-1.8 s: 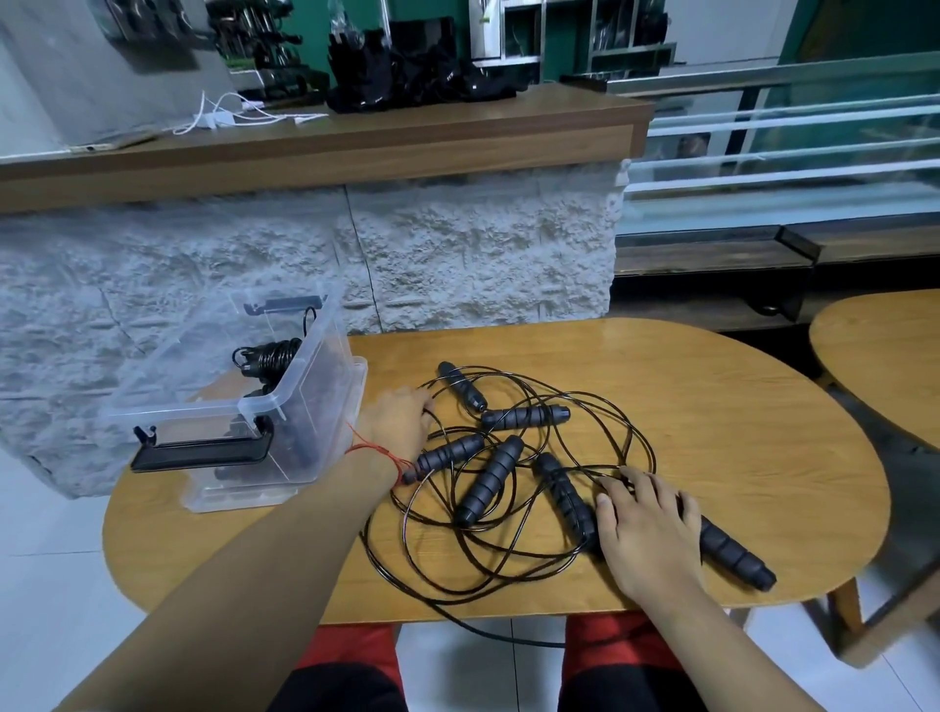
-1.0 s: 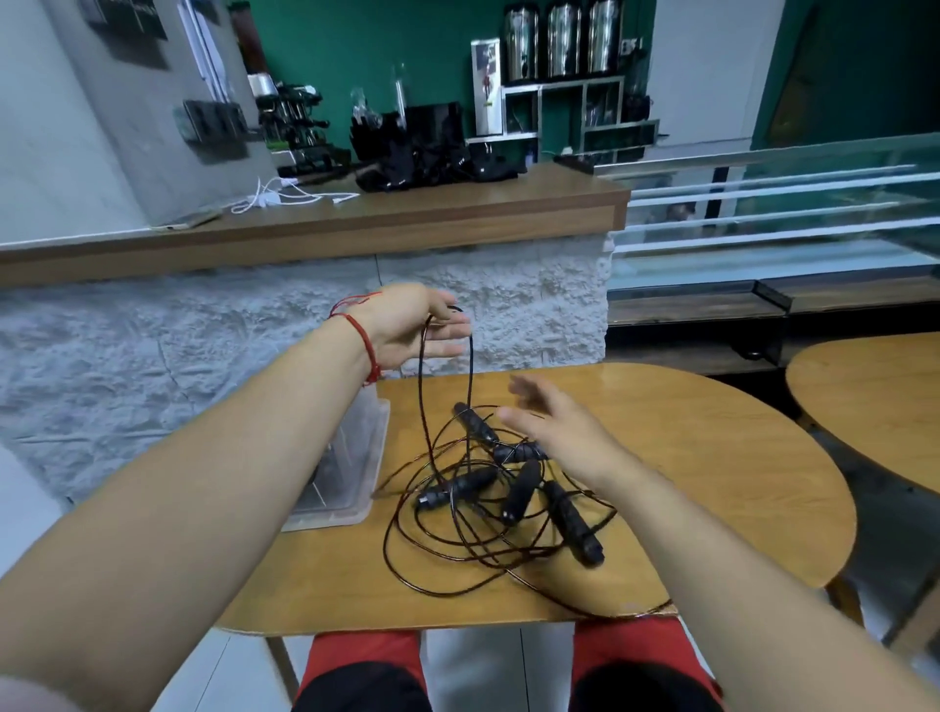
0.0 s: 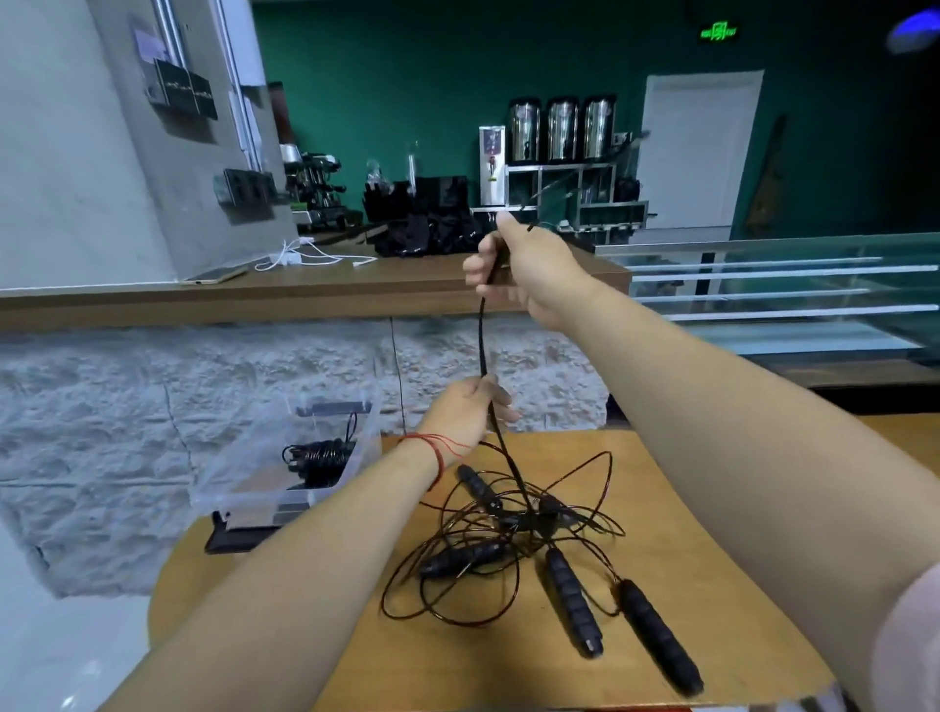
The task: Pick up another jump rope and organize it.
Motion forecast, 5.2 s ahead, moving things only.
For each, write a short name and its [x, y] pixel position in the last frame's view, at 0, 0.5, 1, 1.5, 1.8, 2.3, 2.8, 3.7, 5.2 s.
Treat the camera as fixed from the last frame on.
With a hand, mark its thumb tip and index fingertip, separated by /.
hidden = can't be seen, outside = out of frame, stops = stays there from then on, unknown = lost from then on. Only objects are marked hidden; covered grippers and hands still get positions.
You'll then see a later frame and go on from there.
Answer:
black jump rope with foam handles: [526, 492] [517, 474] [523, 443] [514, 447] [509, 435] [486, 423] [505, 374] [502, 392] [453, 402]
left hand: [493, 375]/[508, 407] [470, 285]/[485, 311] [515, 433]/[507, 470] [497, 432]/[491, 439] [512, 384]/[506, 422] [481, 249]/[485, 258] [485, 357]/[490, 338] [481, 312]/[498, 345] [425, 196]/[439, 211]
right hand: [499, 214]/[483, 248] [478, 377]/[468, 398] [522, 250]/[507, 271] [518, 260]/[503, 281] [507, 257]/[496, 275] [464, 329]/[459, 348] [497, 177]/[473, 194] [479, 216]/[462, 236] [478, 456]/[475, 439]

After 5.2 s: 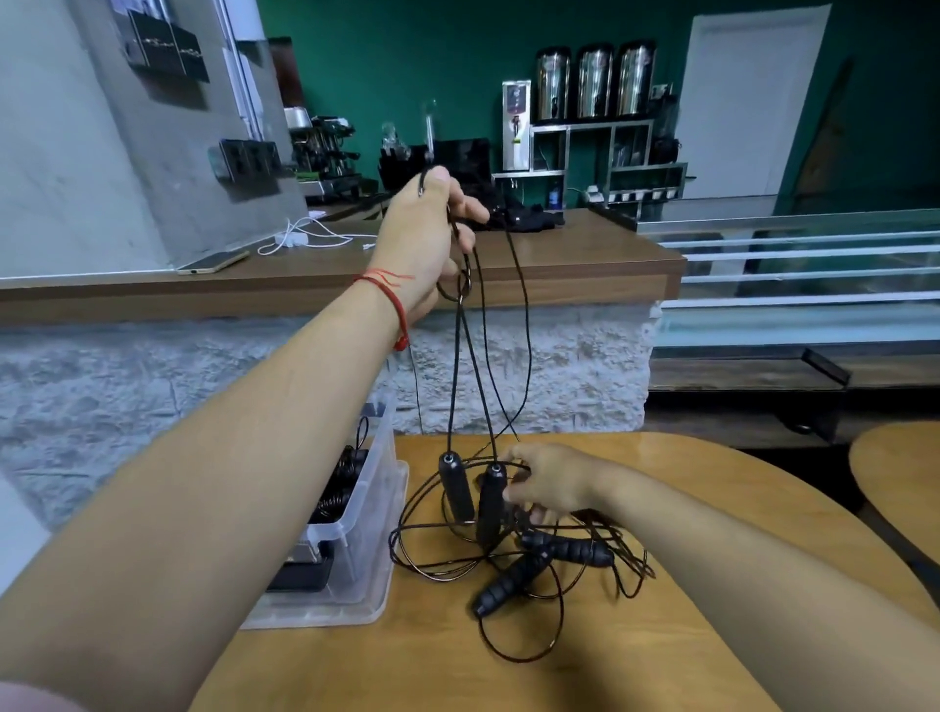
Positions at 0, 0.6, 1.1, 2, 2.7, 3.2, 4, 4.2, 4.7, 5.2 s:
black jump rope with foam handles: [473, 440] [459, 467] [465, 492] [489, 452] [495, 479] [487, 477] [491, 467] [505, 445] [558, 428] [502, 518]
left hand: [439, 180]/[456, 201] [462, 178]/[471, 202] [477, 193]/[486, 220] [476, 321]/[497, 342] [451, 387]/[470, 396] [480, 375]/[480, 399] [478, 414]/[497, 428] [492, 426]/[506, 435] [497, 428]/[506, 440] [475, 297]/[495, 309]
right hand: [502, 493]/[498, 469] [508, 452]/[482, 426] [465, 492]/[468, 476] [518, 365]/[518, 367] [514, 336]/[512, 350] [509, 398]/[494, 391] [509, 345]/[503, 382] [550, 311]/[537, 340] [599, 290]/[585, 313] [509, 391]/[520, 403]

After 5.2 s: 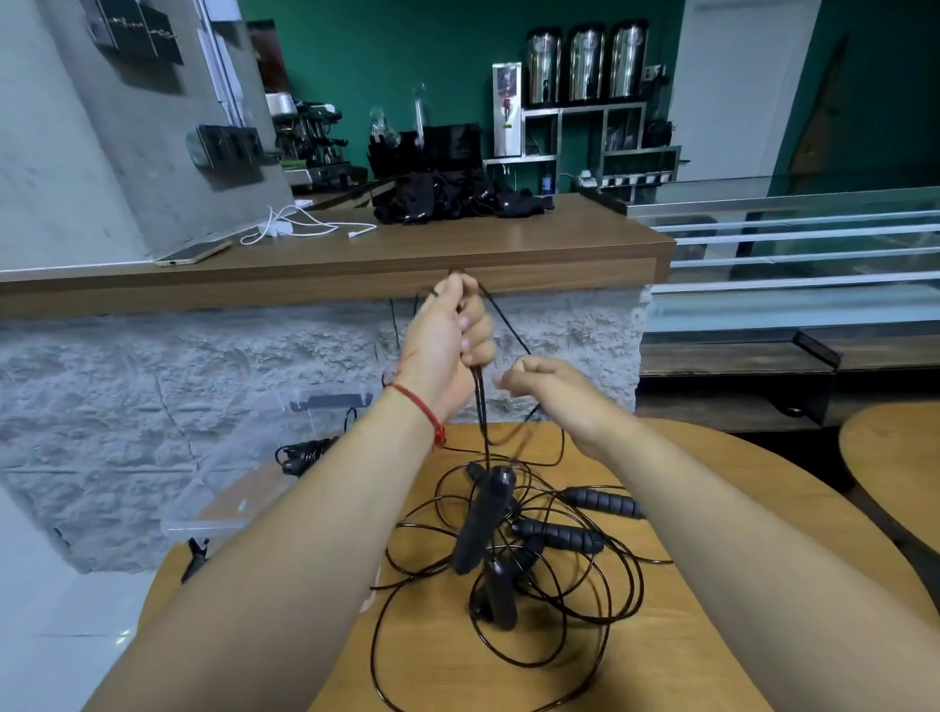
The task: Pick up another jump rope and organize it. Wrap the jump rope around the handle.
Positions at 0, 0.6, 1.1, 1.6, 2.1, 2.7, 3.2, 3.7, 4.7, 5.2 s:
black jump rope with foam handles: [486, 506] [504, 557] [524, 491] [550, 460] [521, 479] [521, 477] [506, 480] [498, 484] [473, 468] [446, 462]
left hand: [456, 281]/[476, 292] [429, 246]/[449, 246] [503, 387]/[528, 425] [553, 533]/[560, 511] [509, 493]/[518, 507] [507, 466]/[518, 455] [444, 469]/[470, 478] [437, 471]/[462, 480] [459, 490]/[459, 480] unknown
right hand: [493, 378]/[504, 389] [472, 511]/[495, 513] [536, 389]/[533, 416] [538, 364]/[524, 372] [540, 374]/[506, 373] [541, 424]/[517, 428] [544, 439]/[526, 442] [534, 441]/[518, 449] [510, 425]/[533, 459] [502, 438]/[520, 464]

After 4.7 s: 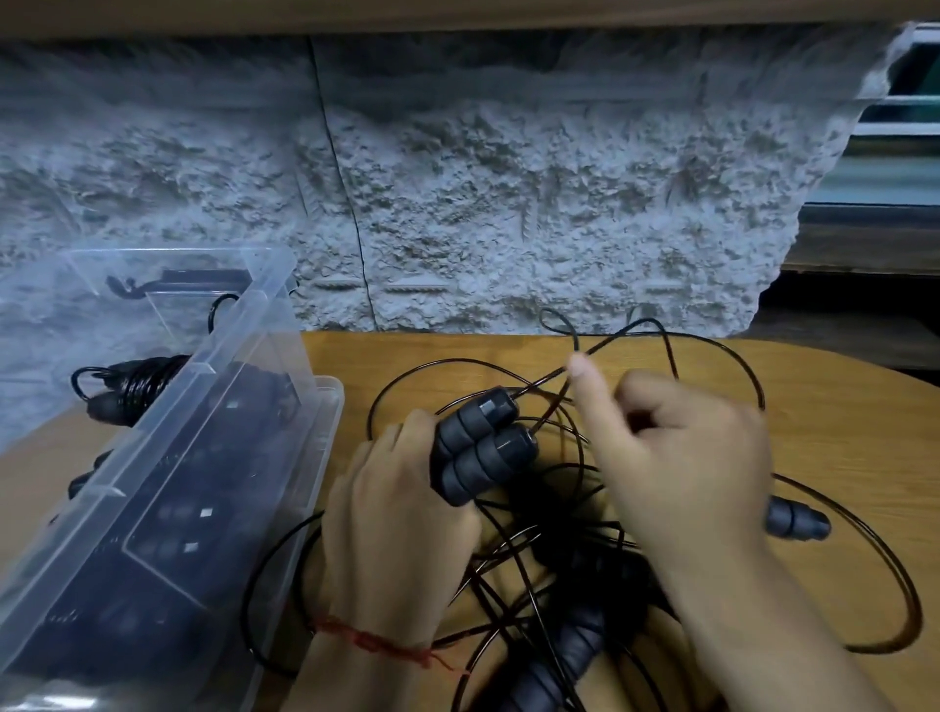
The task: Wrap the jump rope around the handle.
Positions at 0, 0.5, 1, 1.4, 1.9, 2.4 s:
black jump rope with foam handles: [477, 448] [414, 438] [398, 452] [374, 455] [374, 450] [516, 476]
right hand: [582, 359]/[626, 440] [556, 388]/[593, 452] [483, 455]/[514, 506] [570, 438]/[635, 467] [616, 422]/[682, 437] [487, 498]/[563, 491]

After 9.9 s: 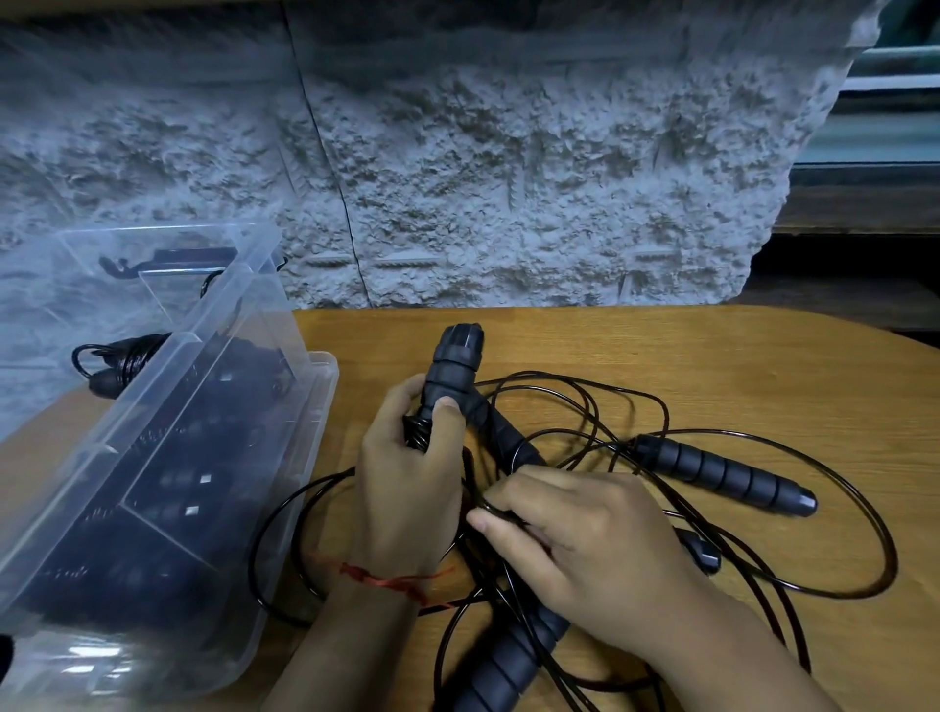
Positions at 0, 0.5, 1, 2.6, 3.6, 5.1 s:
black jump rope with foam handles: [442, 407] [511, 433] [532, 489] [474, 408] [458, 410] [554, 511]
left hand: [440, 392]/[454, 384] [556, 457]/[506, 359] [566, 481]/[573, 410] [482, 392]/[509, 403] [513, 435]/[448, 368] [562, 549]/[558, 476]
right hand: [479, 507]/[490, 511] [556, 428]/[543, 438] [545, 478]/[558, 458] [530, 441]/[551, 478] [543, 445]/[544, 466] [558, 441]/[560, 447]

